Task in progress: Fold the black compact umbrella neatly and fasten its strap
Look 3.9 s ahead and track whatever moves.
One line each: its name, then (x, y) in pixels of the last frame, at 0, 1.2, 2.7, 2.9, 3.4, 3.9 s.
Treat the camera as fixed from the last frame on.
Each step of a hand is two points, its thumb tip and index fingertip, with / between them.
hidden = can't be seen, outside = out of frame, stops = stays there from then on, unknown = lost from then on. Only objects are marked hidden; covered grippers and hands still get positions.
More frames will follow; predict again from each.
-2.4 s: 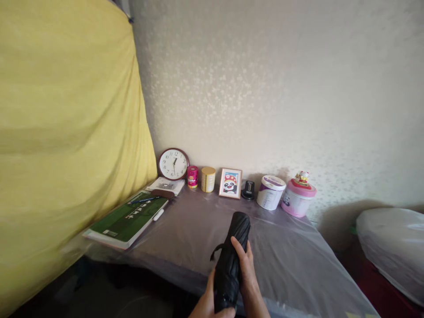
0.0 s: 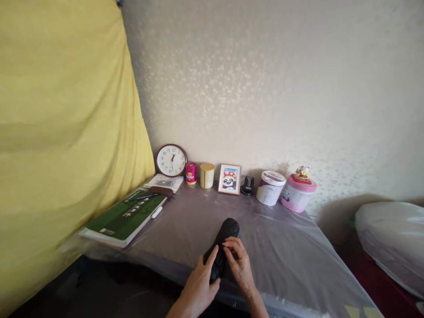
black compact umbrella: (220, 249) (217, 250) (220, 249) (221, 250) (210, 244) (209, 243)
left hand: (215, 279)/(215, 247) (209, 283)/(210, 250) (195, 289)/(207, 256) (197, 290)/(207, 256) (190, 267)/(189, 243) (175, 271)/(186, 240)
right hand: (227, 247)/(223, 246) (224, 235)/(222, 233) (239, 249)/(236, 244) (263, 258)/(259, 253) (262, 262)/(257, 257) (263, 265)/(256, 260)

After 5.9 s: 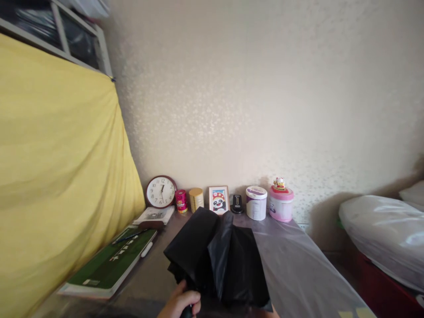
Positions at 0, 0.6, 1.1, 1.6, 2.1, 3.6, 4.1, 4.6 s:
black compact umbrella: (216, 258) (227, 261) (230, 264) (241, 269) (242, 271) (243, 276) stops
left hand: (200, 291)/(197, 292) (224, 297)/(219, 279) (222, 307)/(214, 283) outside/(222, 284) outside/(224, 287) unknown

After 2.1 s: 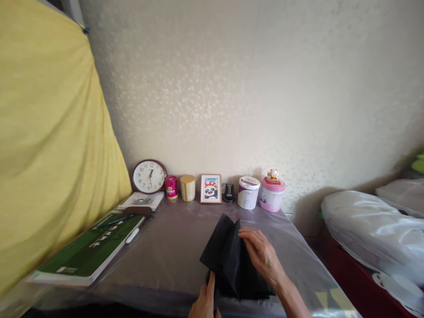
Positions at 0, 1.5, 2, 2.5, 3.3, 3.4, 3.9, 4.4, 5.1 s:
right hand: (248, 241)/(238, 238) (216, 237)/(212, 235) (212, 239)/(208, 243) (220, 224)/(220, 229) (250, 257)/(252, 255) (248, 261)/(252, 255) (222, 239)/(220, 243) (210, 243)/(209, 250) (211, 252)/(205, 258)

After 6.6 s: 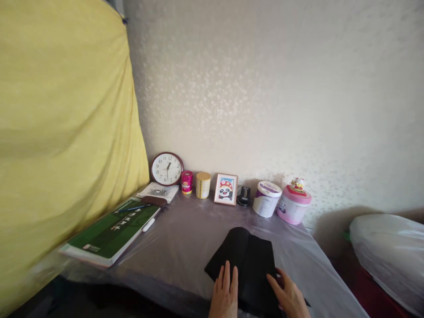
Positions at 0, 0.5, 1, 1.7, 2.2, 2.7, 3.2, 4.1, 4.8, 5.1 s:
black compact umbrella: (243, 267) (241, 270) (240, 268) (241, 267) (240, 269) (241, 268) (243, 270) (240, 268) (235, 266) (234, 265)
left hand: (228, 301)/(235, 268) (229, 297)/(232, 269) (226, 310)/(225, 278) (240, 303)/(239, 272) (239, 306)/(236, 267) (230, 307)/(235, 266) (230, 317)/(235, 266) (227, 314)/(230, 263) (223, 295)/(225, 276) (240, 290)/(242, 275)
right hand: (270, 273)/(271, 270) (245, 244)/(242, 239) (230, 244)/(228, 243) (225, 258)/(219, 258) (229, 239)/(224, 241) (235, 227)/(233, 226) (271, 266)/(272, 264) (242, 247)/(240, 241) (225, 248)/(225, 241) (224, 244)/(219, 251)

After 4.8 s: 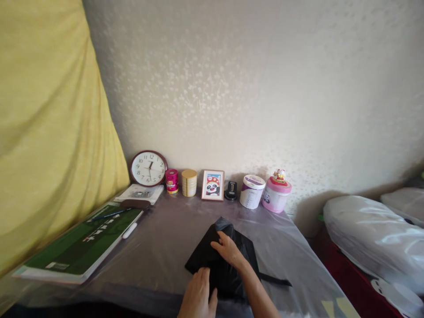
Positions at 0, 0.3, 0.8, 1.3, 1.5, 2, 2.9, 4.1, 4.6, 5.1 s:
left hand: (212, 289)/(213, 271) (227, 282)/(230, 267) (225, 283)/(226, 257) (223, 280)/(223, 256) (222, 278)/(223, 256) (223, 277)/(222, 255) (213, 299)/(218, 256) (214, 295)/(215, 263) (213, 289)/(214, 270) (214, 304)/(217, 262)
right hand: (213, 243)/(213, 236) (211, 240)/(206, 247) (221, 243)/(215, 240) (219, 224)/(215, 224) (222, 221)/(218, 221) (254, 248)/(253, 245) (248, 253)/(245, 252) (212, 231)/(211, 229) (209, 236)/(211, 230) (208, 245)/(202, 246)

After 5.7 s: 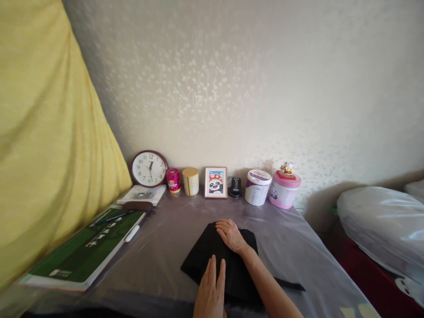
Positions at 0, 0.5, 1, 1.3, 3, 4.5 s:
black compact umbrella: (222, 260) (222, 256) (227, 258) (229, 259) (233, 261) (234, 259)
left hand: (211, 310)/(222, 262) (209, 296)/(219, 257) (209, 301)/(217, 253) (213, 294)/(210, 249) unknown
right hand: (218, 229)/(214, 228) (222, 234)/(217, 234) (257, 242)/(251, 238) (265, 254)/(257, 250) (252, 280)/(245, 275) (219, 212)/(222, 216)

